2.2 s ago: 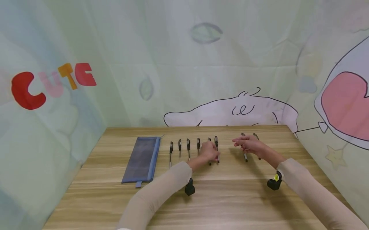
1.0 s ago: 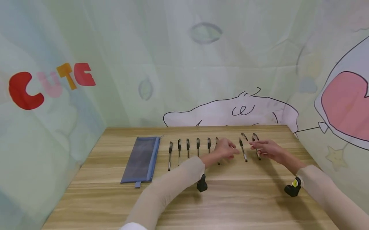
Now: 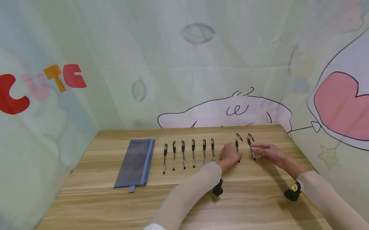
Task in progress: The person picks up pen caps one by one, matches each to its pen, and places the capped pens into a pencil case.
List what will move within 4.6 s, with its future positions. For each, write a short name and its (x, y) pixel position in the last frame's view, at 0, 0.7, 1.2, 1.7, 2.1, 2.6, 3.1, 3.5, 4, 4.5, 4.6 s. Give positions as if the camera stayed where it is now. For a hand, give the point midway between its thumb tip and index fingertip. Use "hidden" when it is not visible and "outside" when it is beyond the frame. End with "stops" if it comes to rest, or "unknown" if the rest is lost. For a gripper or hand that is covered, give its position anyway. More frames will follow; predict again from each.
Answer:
black gel pen: (238, 151) (225, 151) (203, 153) (198, 153) (198, 152) (199, 151) (207, 154) (209, 155) (208, 153) (205, 152) (204, 153)
clear and black pen cap: (240, 137) (240, 137) (240, 137) (237, 134) (234, 134) (222, 126) (215, 128) (212, 131) (210, 136) (208, 137) (207, 137)
left hand: (232, 153) (218, 152) (196, 153) (192, 153) (192, 153) (193, 150) (200, 154) (202, 155) (202, 152) (199, 153) (198, 153)
right hand: (244, 147) (241, 146) (237, 135) (230, 135) (226, 135) (214, 125) (207, 127) (204, 130) (203, 134) (200, 136) (200, 137)

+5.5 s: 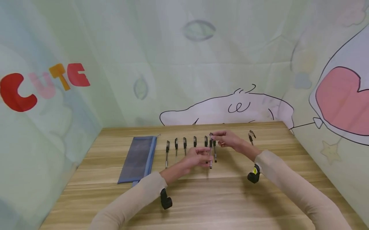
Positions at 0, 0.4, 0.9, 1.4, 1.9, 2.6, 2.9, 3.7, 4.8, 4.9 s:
black gel pen: (211, 151) (213, 147) (220, 144) (225, 146) stops
black gel pen: (252, 142) (252, 142) (252, 142) (252, 142) (252, 142) (252, 142) (252, 142) (254, 142) (232, 142) (229, 142)
clear and black pen cap: (211, 137) (212, 133) (219, 131) (223, 136) stops
left hand: (205, 153) (207, 150) (214, 146) (220, 148) (220, 153) (227, 146) (239, 147) (245, 149) (225, 146) (221, 145)
right hand: (204, 137) (214, 138) (229, 140) (232, 142) (232, 144) (242, 143) (252, 144) (259, 145) (257, 142) (257, 141)

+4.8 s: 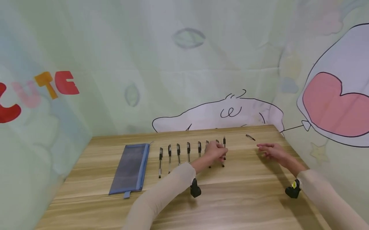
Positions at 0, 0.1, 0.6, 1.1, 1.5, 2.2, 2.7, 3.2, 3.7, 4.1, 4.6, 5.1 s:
black gel pen: (224, 148) (221, 148) (202, 150) (200, 154) (201, 155) (201, 156) (204, 155) (205, 157) stops
clear and black pen cap: (251, 137) (251, 137) (251, 137) (251, 137) (247, 134) (247, 134) (237, 130) (217, 134) (211, 139) (210, 140) (209, 144) (209, 144)
left hand: (219, 150) (215, 150) (196, 153) (194, 157) (195, 159) (195, 158) (198, 157) (199, 160) (203, 160) stops
right hand: (250, 146) (249, 144) (250, 136) (246, 134) (241, 135) (239, 136) (230, 128) (212, 134) (203, 137) (203, 139) (202, 141) (202, 142)

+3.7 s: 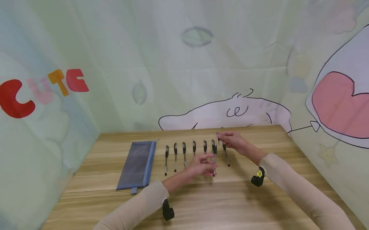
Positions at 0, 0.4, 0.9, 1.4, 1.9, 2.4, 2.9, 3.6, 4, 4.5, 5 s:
black gel pen: (215, 159) (215, 160) (214, 158) (213, 158) (214, 157) (215, 156) (215, 151) (224, 149) (231, 148) (237, 151) (239, 152)
clear and black pen cap: (218, 137) (216, 139) (215, 142) (215, 142) (215, 143) (214, 142) (214, 138) (222, 138) (229, 138) (234, 142) (235, 142)
left hand: (209, 159) (209, 159) (208, 158) (209, 158) (209, 158) (209, 158) (209, 153) (217, 150) (224, 148) (231, 150) (234, 156)
right hand: (209, 136) (208, 137) (207, 140) (207, 141) (207, 141) (209, 143) (219, 145) (235, 149) (239, 149) (244, 149) (246, 149)

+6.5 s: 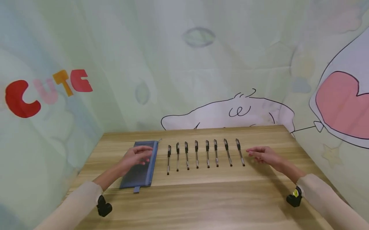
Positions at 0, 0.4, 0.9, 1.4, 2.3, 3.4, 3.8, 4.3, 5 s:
blue mesh pencil case: (140, 164) (140, 164) (140, 164) (143, 162) (148, 160) stops
black gel pen: (168, 160) (168, 160) (168, 160) (168, 160) (168, 160) (168, 160) (170, 158) (166, 153) (156, 153)
left hand: (147, 150) (138, 152) (144, 160) (146, 159) (145, 153) stops
right hand: (240, 151) (233, 148) (226, 149) (226, 151) (206, 149) (163, 154) (162, 153) (161, 145) (152, 148)

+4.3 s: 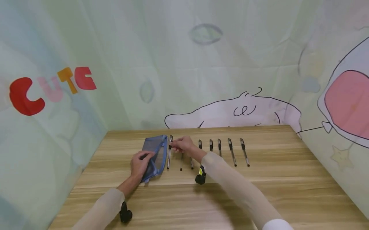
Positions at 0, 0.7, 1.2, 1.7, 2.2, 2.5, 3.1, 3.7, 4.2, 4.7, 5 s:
black gel pen: (170, 152) (160, 152) (157, 156) (155, 156) hidden hidden hidden hidden hidden hidden hidden
black gel pen: (182, 157) (182, 157) (182, 157) (182, 157) (182, 157) (182, 157) (182, 157) (181, 155) (182, 155) (171, 151) (164, 151)
right hand: (164, 144) (155, 147) (151, 153) (150, 155) (167, 149) (175, 145) (176, 147) (174, 150) (174, 146) (167, 141) (161, 144)

